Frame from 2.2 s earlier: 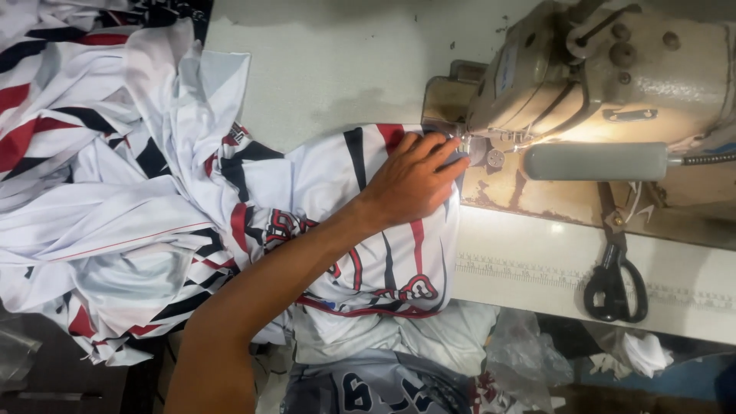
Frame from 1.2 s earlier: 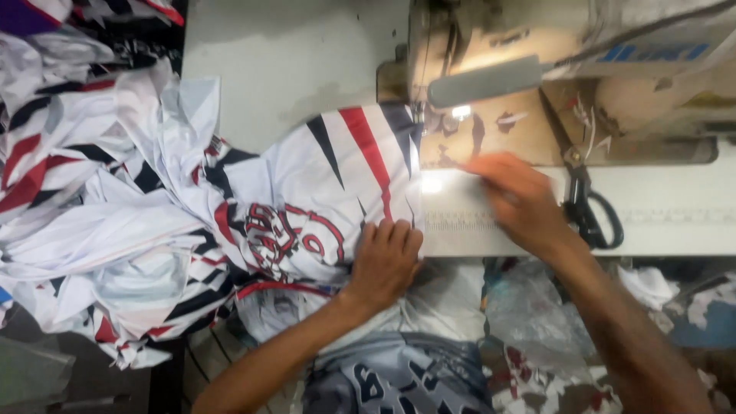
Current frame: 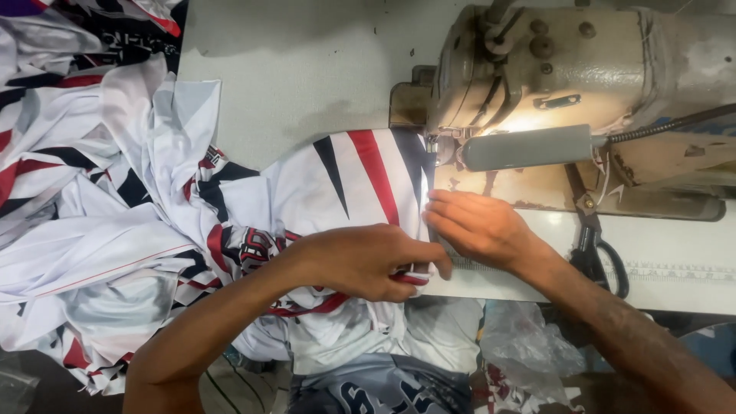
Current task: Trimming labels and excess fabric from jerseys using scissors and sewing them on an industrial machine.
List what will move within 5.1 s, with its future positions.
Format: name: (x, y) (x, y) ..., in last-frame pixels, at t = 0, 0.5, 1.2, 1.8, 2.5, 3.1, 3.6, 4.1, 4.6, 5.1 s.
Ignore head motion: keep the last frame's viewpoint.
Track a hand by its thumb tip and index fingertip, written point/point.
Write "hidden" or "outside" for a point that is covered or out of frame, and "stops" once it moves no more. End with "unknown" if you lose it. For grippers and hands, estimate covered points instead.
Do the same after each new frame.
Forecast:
white jersey with red and black trim and number 8: (333, 213) (338, 232) (336, 213) (320, 196) (301, 188) (309, 198) (320, 195) (312, 191) (313, 169) (307, 166)
left hand: (409, 294)/(439, 278) (425, 188)/(424, 171) (422, 169)/(416, 147) (320, 166)/(322, 121) (330, 234)/(308, 241) (392, 333)/(385, 326) (433, 203)/(432, 182) (426, 206)/(424, 183) (425, 175)/(423, 152) (406, 159)/(412, 104)
right hand: (435, 227)/(424, 220) (432, 224)/(431, 220) (439, 210)/(445, 212) (432, 193)/(428, 186) (426, 187)/(428, 182) (420, 229)/(409, 224) (433, 282)/(420, 265) (436, 286)/(424, 267) (434, 253)/(425, 236) (433, 204)/(421, 190)

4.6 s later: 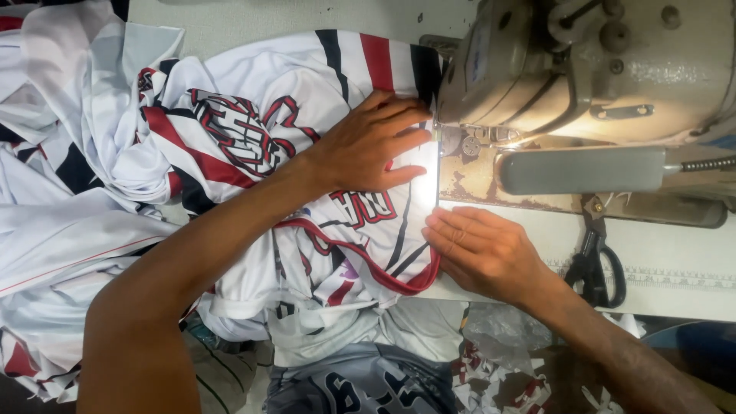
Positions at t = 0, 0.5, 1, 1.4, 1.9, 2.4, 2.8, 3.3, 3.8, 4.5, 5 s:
white jersey with red and black trim and number 8: (299, 155) (291, 151) (292, 209) (303, 201) (303, 205) (301, 189) (303, 187) (300, 176) (304, 170) (313, 165) (309, 164)
left hand: (428, 170)/(427, 142) (407, 149)/(419, 84) outside (396, 288)/(403, 235) (438, 255)/(433, 210) (400, 269)/(397, 264) (406, 269)/(393, 269) (435, 271)/(410, 257) (426, 203)/(425, 175) (426, 143)/(442, 94) (405, 256)/(386, 240)
right hand: (431, 255)/(423, 237) (434, 201)/(422, 187) (419, 225)/(416, 202) (431, 288)/(418, 270) (439, 281)/(427, 258) (470, 294)/(446, 280) (438, 276)/(429, 251) (425, 265)/(421, 249) (424, 270)/(420, 250) (437, 217)/(430, 184) (455, 257)/(461, 235)

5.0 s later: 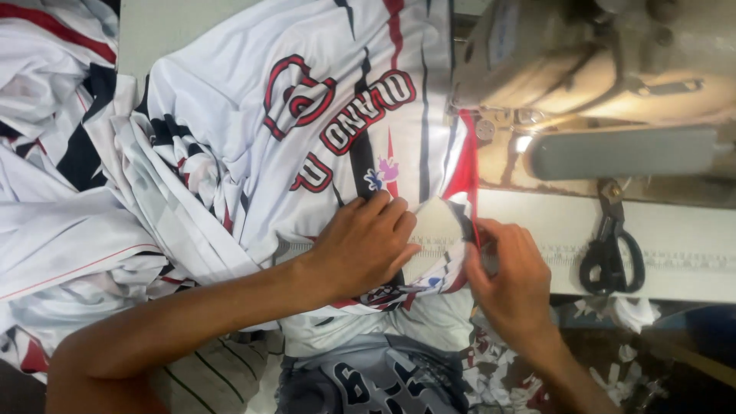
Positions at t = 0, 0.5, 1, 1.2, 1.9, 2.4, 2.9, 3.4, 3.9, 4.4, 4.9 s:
white jersey with red and black trim and number 8: (316, 155) (321, 165) (325, 149) (317, 147) (314, 144) (322, 156) (314, 155) (303, 171) (297, 170) (321, 175) (321, 180)
left hand: (417, 249)/(398, 232) (402, 239)/(386, 238) (440, 262)/(424, 258) (464, 166)/(452, 165) (439, 156)/(437, 131) (436, 107)/(448, 80) (430, 52)/(459, 18) (378, 66)/(389, 51) (393, 186)/(396, 193) (406, 158)/(407, 171) (414, 188)/(405, 202)
right hand: (469, 248)/(475, 226) (480, 210)/(460, 183) (440, 220)/(431, 200) (446, 225)/(436, 209) (443, 235)/(434, 222) (446, 189)/(438, 170) (444, 182)/(447, 151) (564, 133)/(578, 177) (425, 269)/(414, 234) (496, 293)/(480, 268) (495, 293)/(484, 276)

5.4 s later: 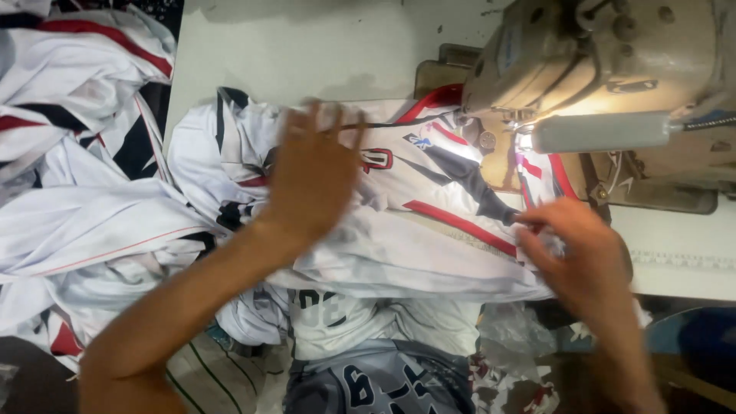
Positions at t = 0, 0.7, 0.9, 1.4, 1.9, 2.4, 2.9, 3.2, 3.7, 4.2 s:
white jersey with red and black trim and number 8: (374, 195) (390, 203) (385, 192) (374, 188) (374, 184) (412, 219) (416, 197) (422, 204) (425, 193) (419, 191)
left hand: (364, 167)/(359, 119) (420, 187)/(426, 178) (414, 181)/(432, 178) (425, 200)/(436, 191) (447, 197)/(451, 181) (398, 267)/(368, 217) (438, 231)/(413, 197) (416, 218)/(413, 211) (415, 217)/(420, 216) (451, 237)/(442, 235)
right hand: (517, 240)/(511, 224) (459, 149)/(456, 152) (464, 169)/(453, 171) (480, 164)/(461, 166) (484, 159)/(465, 151) (542, 200)/(540, 197) (467, 211)/(462, 201) (467, 198)/(462, 201) (459, 209)/(458, 206) (467, 197)/(459, 186)

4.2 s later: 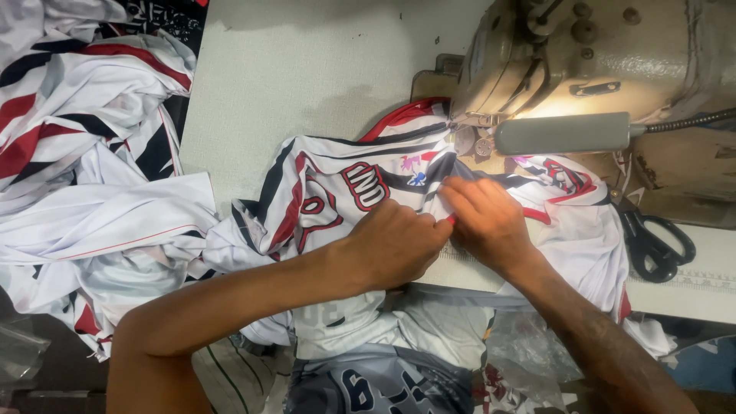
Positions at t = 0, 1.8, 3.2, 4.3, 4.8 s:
white jersey with red and black trim and number 8: (403, 195) (315, 191) (365, 193) hidden hidden
right hand: (452, 203)/(443, 191) (331, 221)/(311, 214) (429, 196)/(422, 185) unknown

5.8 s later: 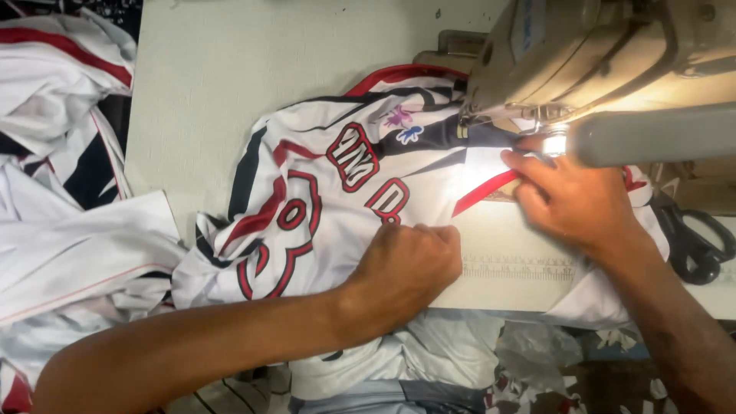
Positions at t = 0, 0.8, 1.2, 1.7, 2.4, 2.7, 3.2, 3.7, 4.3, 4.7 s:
white jersey with red and black trim and number 8: (379, 201) (430, 161) (414, 176) (403, 165) (407, 158) (419, 171) (420, 173) (408, 177) (406, 171) (392, 167)
left hand: (411, 248)/(424, 244) (477, 226)/(468, 221) (492, 153)/(487, 133) (489, 144)/(488, 116) (456, 284)/(434, 266) (400, 256)/(392, 251) (450, 309)/(464, 280) (509, 204)/(509, 191) (482, 192)/(479, 168) (486, 159)/(481, 131)
right hand: (528, 173)/(503, 156) (490, 202)/(486, 186) (485, 216)/(476, 195) (480, 203)/(477, 181) (488, 176)/(487, 155) (492, 170)/(489, 157) (486, 182)/(479, 160) (481, 257)/(472, 243) (474, 254)/(466, 231) (483, 210)/(475, 191)

